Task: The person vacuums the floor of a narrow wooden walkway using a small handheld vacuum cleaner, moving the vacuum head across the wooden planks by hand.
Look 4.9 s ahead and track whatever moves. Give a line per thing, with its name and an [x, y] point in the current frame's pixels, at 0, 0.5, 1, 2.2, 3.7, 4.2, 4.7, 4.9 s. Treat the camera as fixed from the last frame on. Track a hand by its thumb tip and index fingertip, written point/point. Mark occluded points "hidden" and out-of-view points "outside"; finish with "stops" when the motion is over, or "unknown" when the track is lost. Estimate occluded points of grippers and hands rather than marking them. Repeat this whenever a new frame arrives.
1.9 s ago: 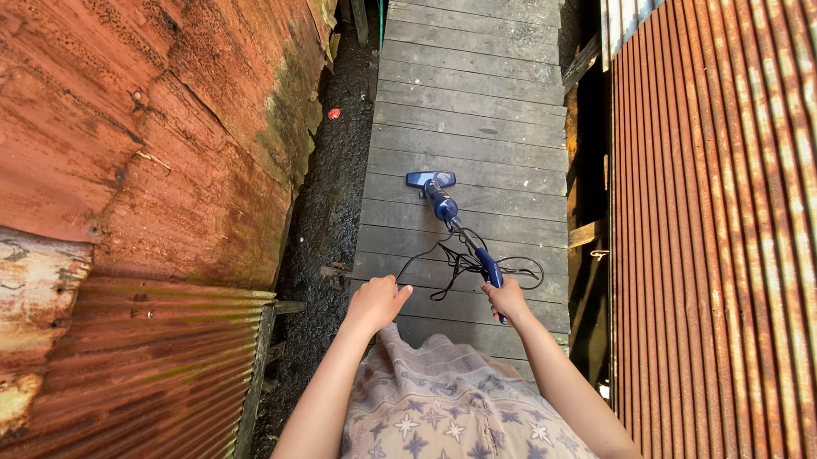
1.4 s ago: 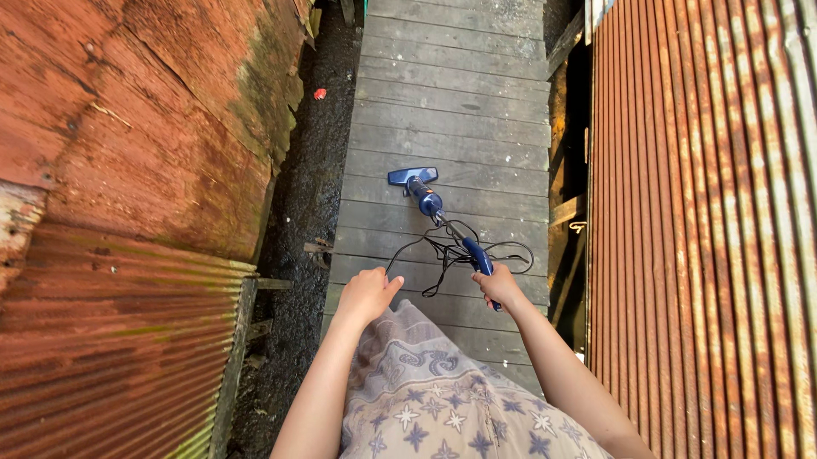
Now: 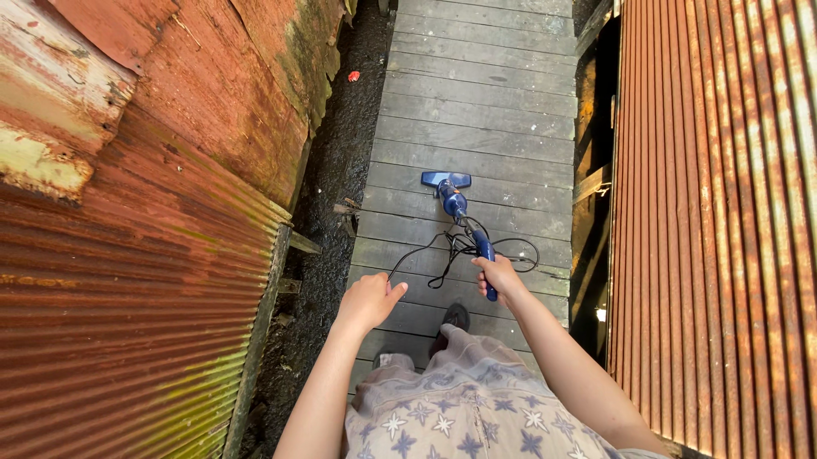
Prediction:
blue stick vacuum cleaner: [456, 207] [432, 249] [433, 244] [468, 208] [430, 77] [418, 59] [408, 66] [404, 63]
black power cord: [453, 247] [414, 295] [397, 300] [490, 254] [448, 90] [424, 67] [401, 80] [393, 82]
left hand: [405, 287]/[383, 296] [369, 328]/[347, 335] [347, 356]/[327, 364] [430, 294]/[409, 301] [405, 140]/[389, 153] [388, 115]/[374, 127] [381, 116]/[365, 129] [378, 113]/[363, 126]
right hand: [474, 261]/[482, 264] [435, 307]/[445, 311] [426, 308]/[432, 314] [523, 273]/[532, 281] [483, 130]/[489, 138] [461, 115]/[468, 121] [417, 122]/[426, 127] [406, 118]/[414, 123]

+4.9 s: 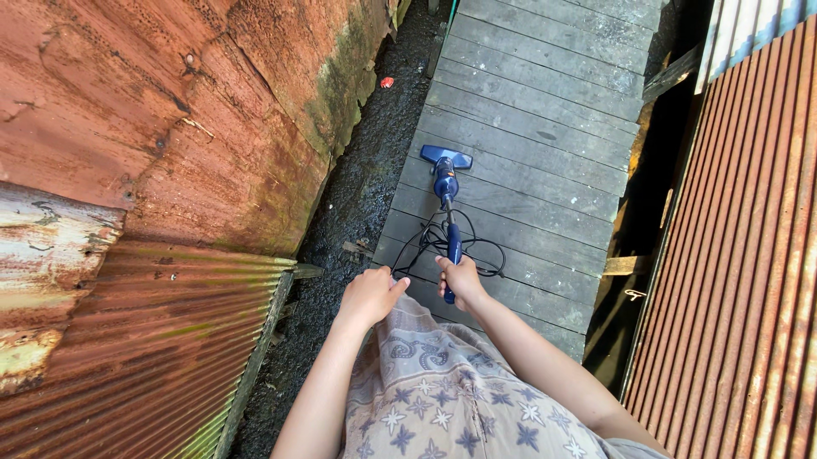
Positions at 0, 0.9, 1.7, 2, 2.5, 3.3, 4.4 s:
blue stick vacuum cleaner: [447, 190] [466, 180] [478, 158] [489, 151] [505, 133] [491, 131] [464, 131]
black power cord: [431, 238] [479, 237] [501, 212] [517, 193] [546, 171] [510, 165] [457, 166]
left hand: [407, 281]/[387, 285] [423, 291]/[403, 294] [439, 271]/[418, 277] [471, 239]/[448, 247] [503, 194]/[484, 205] [475, 161]/[457, 174] [437, 162]/[420, 174]
right hand: [438, 257]/[446, 265] [502, 265]/[508, 268] [522, 237]/[529, 247] [526, 221]/[535, 229] [554, 201]/[560, 203] [511, 202]/[521, 202] [458, 198]/[459, 205]

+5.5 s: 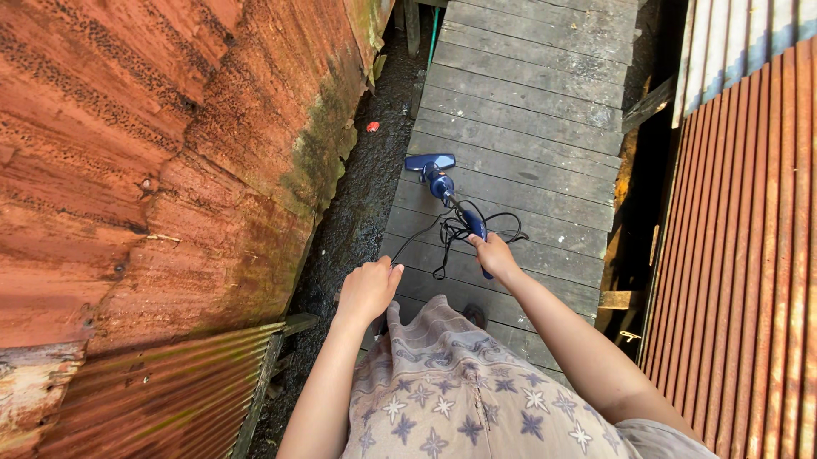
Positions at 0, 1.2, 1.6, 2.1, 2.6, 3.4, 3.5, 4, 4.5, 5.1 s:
blue stick vacuum cleaner: [443, 190] [439, 198] [454, 197] [442, 224] [435, 202] [460, 204] [457, 207] [441, 219] [459, 195] [486, 201]
black power cord: [451, 229] [425, 244] [469, 233] [424, 265] [401, 229] [464, 249] [457, 257] [404, 255] [427, 233] [493, 240]
left hand: [400, 266]/[385, 274] [385, 273]/[370, 281] [405, 262]/[390, 268] [403, 256]/[386, 261] [373, 256]/[358, 260] [395, 261]/[380, 262] [398, 260]/[383, 261] [387, 260]/[372, 263] [382, 263]/[366, 266] [421, 262]/[403, 266]
right hand: [472, 237]/[479, 247] [441, 257]/[445, 263] [499, 239]/[501, 260] [437, 282]/[434, 291] [413, 242]/[405, 254] [491, 265]/[491, 285] [479, 275]/[480, 292] [407, 275]/[401, 282] [442, 252]/[438, 258] [518, 255]/[513, 265]

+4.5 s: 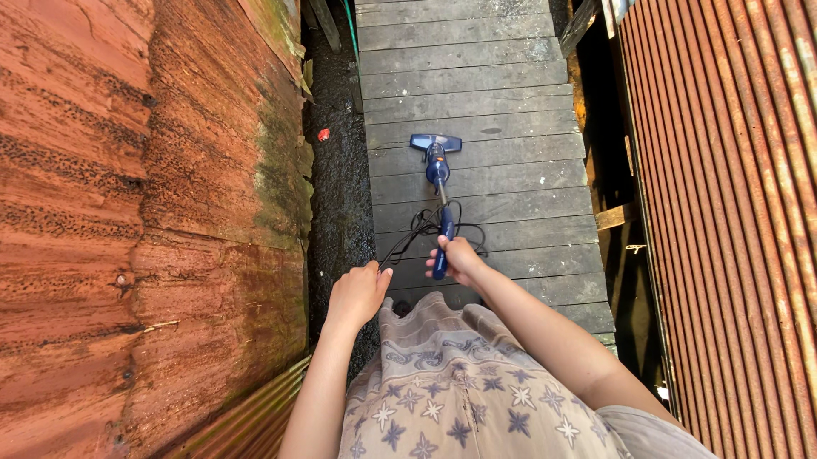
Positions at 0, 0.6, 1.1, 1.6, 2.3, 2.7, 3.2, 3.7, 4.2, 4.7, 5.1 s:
blue stick vacuum cleaner: [438, 176] [466, 173] [461, 200] [461, 183] [489, 159] [491, 185] [480, 179] [493, 156] [495, 182] [488, 179] [497, 161]
black power cord: [423, 226] [488, 209] [442, 231] [440, 214] [523, 194] [502, 217] [462, 212] [510, 198] [502, 221] [473, 209] [497, 202]
left hand: [390, 271]/[375, 279] [428, 256]/[411, 265] [424, 252]/[409, 263] [414, 258]/[399, 270] [445, 248]/[428, 260] [440, 246]/[422, 259] [429, 250]/[412, 263] [438, 252]/[421, 263] [446, 244]/[429, 254] [438, 246]/[421, 256] [443, 250]/[426, 259]
right hand: [441, 237]/[439, 243] [514, 214]/[513, 225] [456, 237]/[450, 246] [443, 222]/[439, 230] [538, 200]/[535, 211] [520, 229]/[515, 236] [460, 230]/[455, 233] [522, 214]/[519, 216] [515, 243]/[512, 246] [472, 223]/[468, 229] [505, 224]/[503, 223]

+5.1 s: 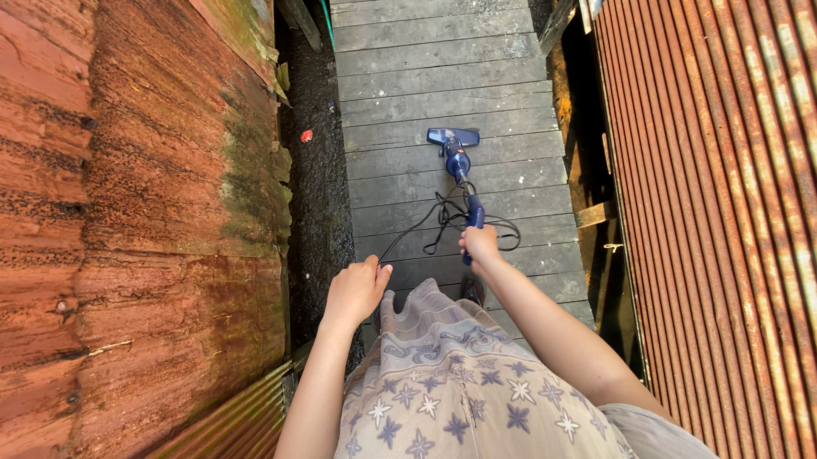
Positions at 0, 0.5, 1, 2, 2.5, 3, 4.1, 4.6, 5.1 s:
blue stick vacuum cleaner: [458, 168] [467, 182] [455, 198] [482, 174] [472, 198] [471, 181] [484, 192] [482, 177] [504, 162]
black power cord: [444, 215] [473, 226] [432, 238] [496, 220] [456, 241] [445, 218] [469, 233] [455, 221] [515, 202]
left hand: [389, 266]/[374, 275] [400, 265]/[383, 273] [393, 268]/[376, 275] [409, 267]/[390, 273] [410, 262]/[392, 268] [404, 263]/[386, 270] [412, 255]/[394, 263] [407, 259]/[389, 267] [419, 259]/[401, 265]
right hand: [467, 231]/[465, 231] [500, 245]/[497, 248] [444, 254]/[440, 256] [524, 232]/[520, 235] [470, 264]/[468, 264] [442, 238]/[440, 240] [478, 265]/[479, 265] [459, 242]/[461, 242] [534, 220]/[535, 226]

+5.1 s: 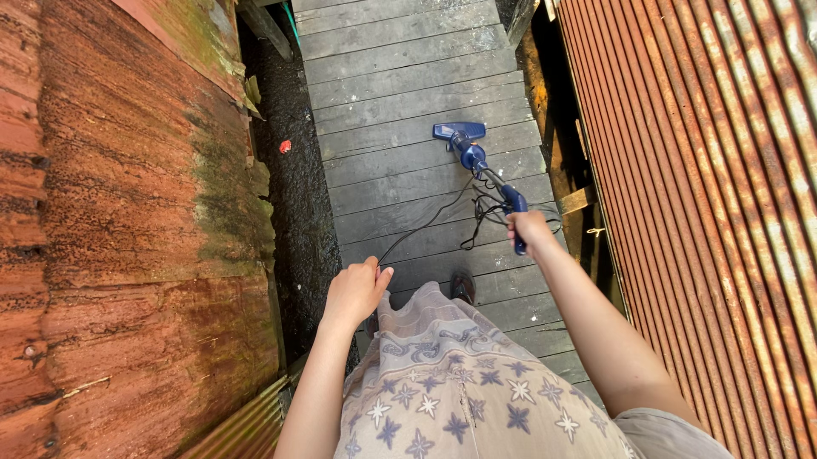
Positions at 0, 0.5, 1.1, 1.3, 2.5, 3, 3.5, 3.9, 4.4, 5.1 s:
blue stick vacuum cleaner: [474, 161] [471, 187] [460, 189] [469, 176] [475, 189] [490, 160] [496, 172] [486, 184] [508, 158] [514, 177]
black power cord: [480, 204] [465, 227] [428, 228] [439, 221] [449, 237] [482, 212] [504, 216] [456, 232] [507, 212] [503, 229]
left hand: [389, 269]/[373, 277] [391, 266]/[374, 274] [386, 270]/[369, 279] [387, 274]/[370, 283] [393, 267]/[375, 276] [394, 264]/[377, 272] [398, 260]/[380, 269] [404, 260]/[385, 268] [414, 265]/[395, 273] [453, 245]/[434, 253]
right hand: [508, 216]/[510, 222] [491, 243]/[490, 247] [427, 250]/[432, 245] [444, 242]/[447, 236] [458, 257]/[458, 257] [500, 235]/[499, 234] [530, 241]/[530, 242] [463, 258]/[467, 255] [518, 237]/[519, 235] [504, 262]/[509, 253]

